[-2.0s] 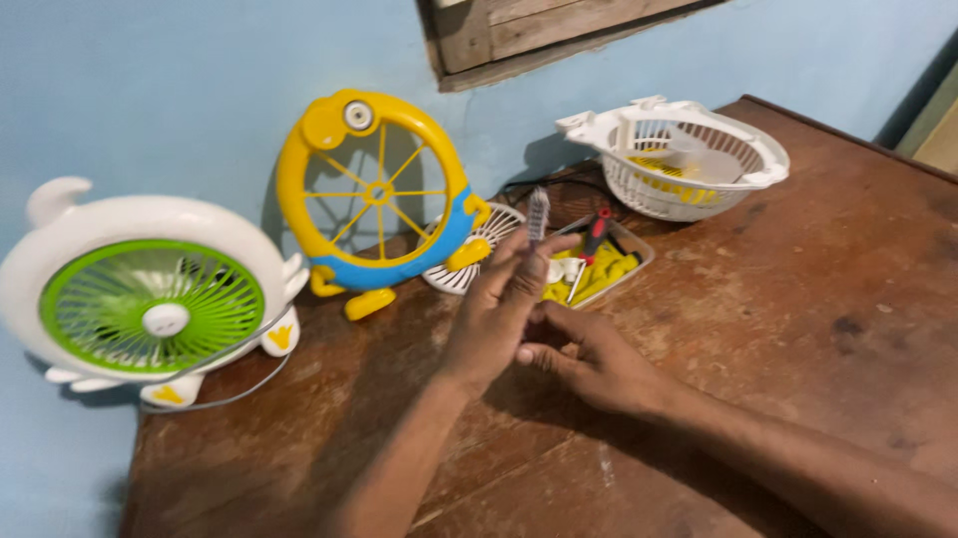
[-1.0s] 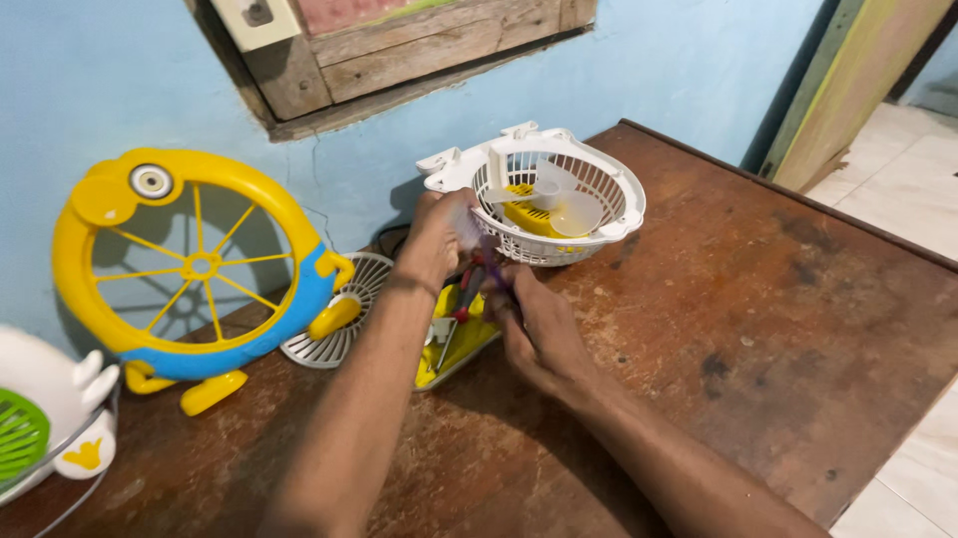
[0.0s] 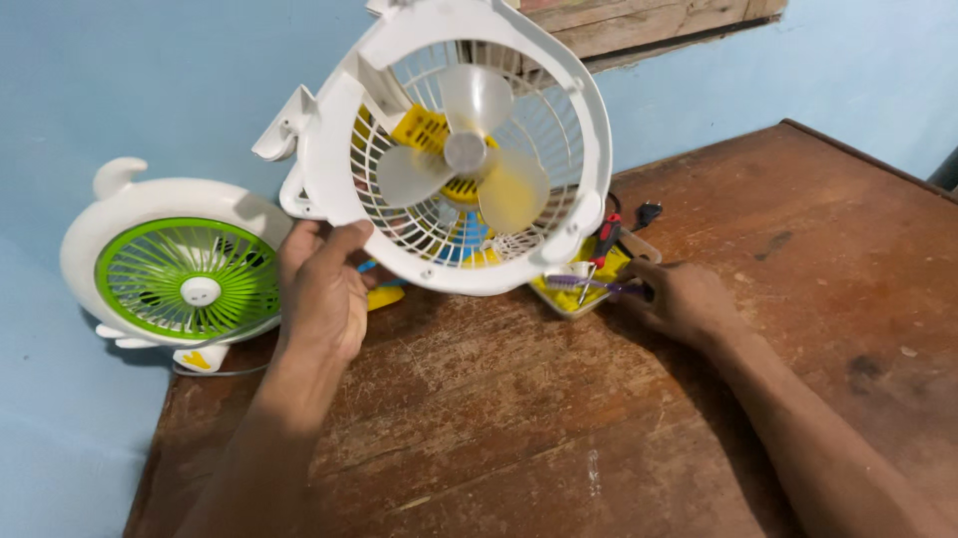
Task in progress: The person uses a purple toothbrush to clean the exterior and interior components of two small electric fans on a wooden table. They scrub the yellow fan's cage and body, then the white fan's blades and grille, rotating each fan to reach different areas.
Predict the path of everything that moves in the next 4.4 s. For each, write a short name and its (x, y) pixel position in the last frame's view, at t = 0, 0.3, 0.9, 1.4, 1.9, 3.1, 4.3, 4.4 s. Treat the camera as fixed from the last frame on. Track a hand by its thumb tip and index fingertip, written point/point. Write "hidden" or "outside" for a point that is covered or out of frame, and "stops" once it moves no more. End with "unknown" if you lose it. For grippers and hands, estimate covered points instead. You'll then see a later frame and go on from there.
purple toothbrush: (602, 285) (664, 255) (620, 289) (614, 301) (631, 300) (582, 324) (587, 291) (602, 274)
white fan housing with blades and yellow motor: (457, 149) (494, 242) (514, 288) (513, 283) (537, 299) (507, 305) (475, 294) (474, 295)
plastic tray of yellow parts and a screwdriver: (596, 273) (664, 242) stops
left hand: (364, 224)/(358, 196) (391, 298)/(384, 266) (427, 342)/(417, 307) (455, 370)/(436, 320) (465, 386)/(457, 340) (463, 386)/(443, 327) (501, 218)/(527, 211) (497, 231)/(515, 214)
right hand: (624, 299)/(628, 275) (675, 273)/(686, 255) (603, 298)/(606, 273) (593, 302)/(598, 275) (611, 304)/(625, 256) (578, 348)/(601, 347) (581, 329)/(587, 292) (583, 320)/(587, 280)

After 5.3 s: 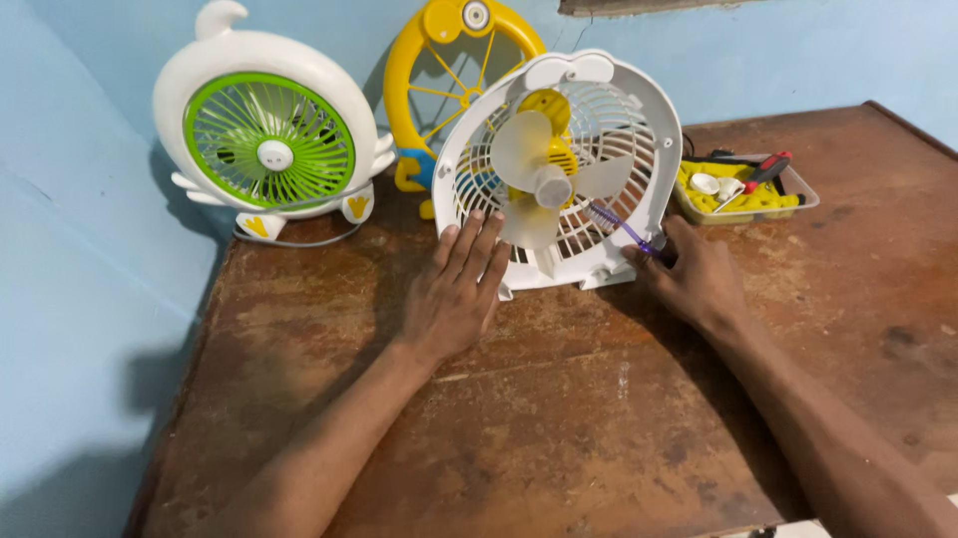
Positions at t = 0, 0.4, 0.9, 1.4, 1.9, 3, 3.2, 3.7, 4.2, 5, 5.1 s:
purple toothbrush: (633, 235) (666, 225) (612, 295) (615, 306) (615, 306) (611, 223) (601, 233) (601, 226) (582, 245) (609, 225) (611, 223)
left hand: (495, 288)/(500, 241) (483, 288)/(493, 257) (493, 283)/(498, 248) (492, 296)/(501, 256) (490, 310)/(496, 286) (498, 321)/(505, 270) (499, 325)/(507, 271) (497, 324)/(509, 271) (497, 322)/(511, 270) (499, 312)/(509, 248) (500, 312)/(508, 248)
right hand: (626, 252)/(658, 245) (664, 246)/(690, 218) (647, 308)/(638, 277) (615, 212)/(623, 138) (639, 224)/(647, 219) (629, 239)/(627, 217) (628, 240)/(624, 218) (641, 230)/(628, 219) (625, 248)/(603, 235) (673, 234)/(644, 213) (673, 231)/(646, 212)

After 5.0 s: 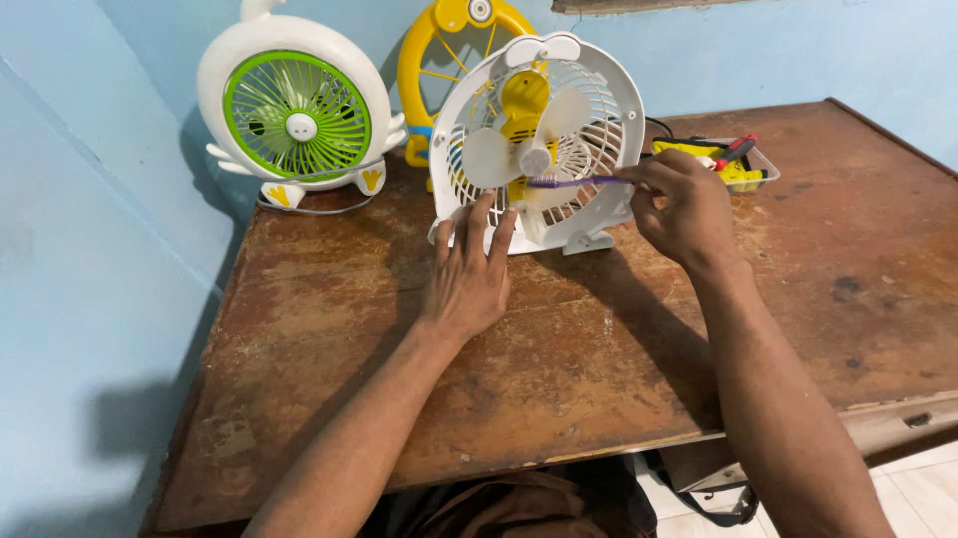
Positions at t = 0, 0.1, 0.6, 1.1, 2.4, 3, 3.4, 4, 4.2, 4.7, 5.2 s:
purple toothbrush: (591, 181) (593, 180) (597, 181) (602, 180) (598, 190) (599, 177) (603, 178) (612, 166) stops
left hand: (497, 268)/(507, 207) (498, 267)/(506, 206) (493, 272)/(509, 207) (494, 263)/(492, 199) (490, 266)/(487, 200) (486, 267)/(488, 199) (490, 269)/(490, 201) (486, 274)/(498, 207) stops
right hand: (645, 192)/(620, 174) (645, 189)/(622, 173) (646, 189)/(625, 174) (648, 183)/(627, 172) (637, 193)/(620, 184) (646, 182)/(631, 171) (646, 178)/(635, 169) (651, 168)/(649, 160) (652, 172)/(647, 166) stops

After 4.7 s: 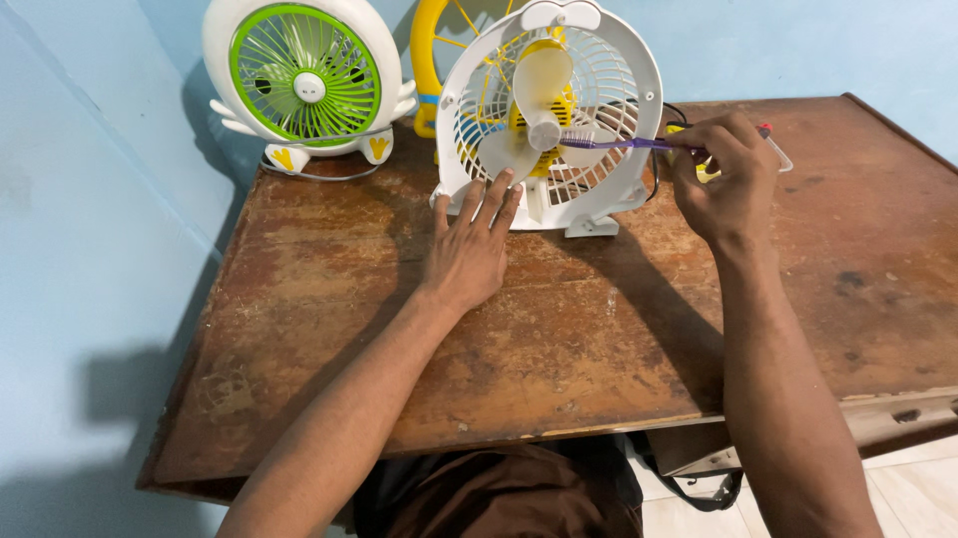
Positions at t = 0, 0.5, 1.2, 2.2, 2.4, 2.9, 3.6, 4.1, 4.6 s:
purple toothbrush: (633, 143) (632, 144) (633, 148) (631, 148) (633, 140) (632, 149) (633, 152) (637, 157) (662, 135)
right hand: (677, 150)/(673, 144) (678, 152)/(674, 140) (678, 154)/(673, 143) (676, 152)/(669, 147) (678, 145)/(676, 137) (672, 152)/(665, 143) (671, 153)/(669, 144) (675, 164)/(674, 152) (705, 124)/(732, 104)

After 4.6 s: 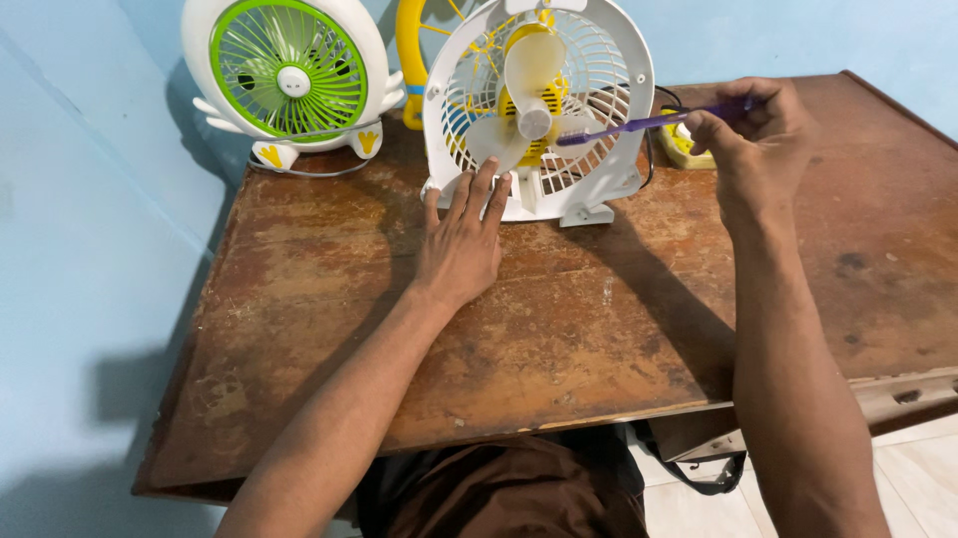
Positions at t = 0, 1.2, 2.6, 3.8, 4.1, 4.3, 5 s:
purple toothbrush: (653, 123) (666, 127) (684, 119) (665, 112) (658, 111) (645, 116) (641, 116)
right hand: (696, 110)/(724, 89) (714, 95)/(732, 96) (734, 91)/(752, 85) (718, 97)/(734, 92) (714, 100)/(729, 93) (698, 99)/(710, 96) (689, 105)/(698, 98)

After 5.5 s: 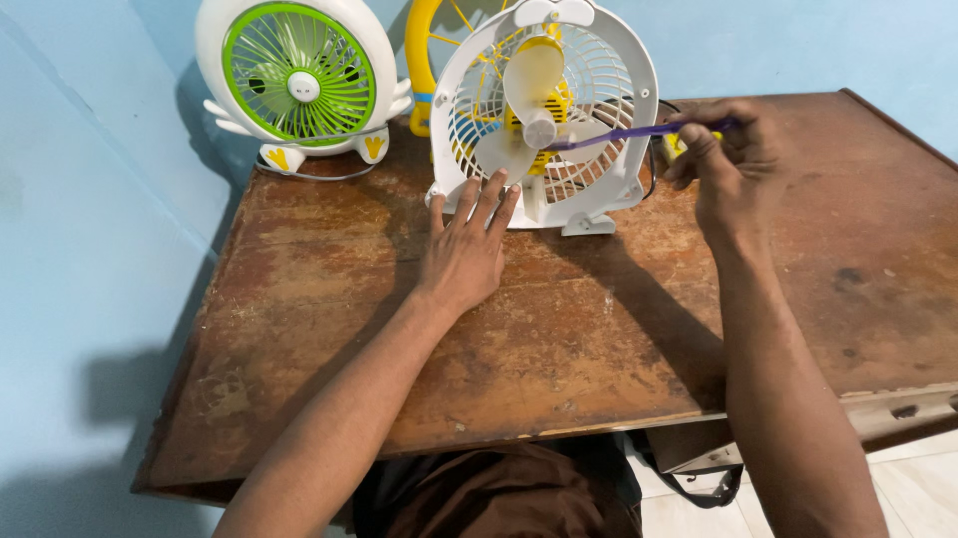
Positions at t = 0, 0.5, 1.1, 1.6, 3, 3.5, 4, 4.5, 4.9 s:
purple toothbrush: (644, 133) (646, 133) (642, 136) (637, 140) (629, 127) (621, 136) (624, 148) stops
left hand: (490, 251)/(511, 189) (493, 254)/(511, 189) (492, 256)/(512, 192) (500, 253)/(518, 197) (501, 251)/(517, 195) (500, 253)/(516, 195) (501, 247)/(514, 193) (500, 250)/(512, 189) (492, 236)/(506, 169)
right hand: (695, 118)/(697, 117) (694, 119)/(698, 120) (698, 123)/(704, 121) (695, 115)/(697, 112) (689, 116)/(688, 115) (674, 123)/(681, 119) (672, 129)/(681, 132) stops

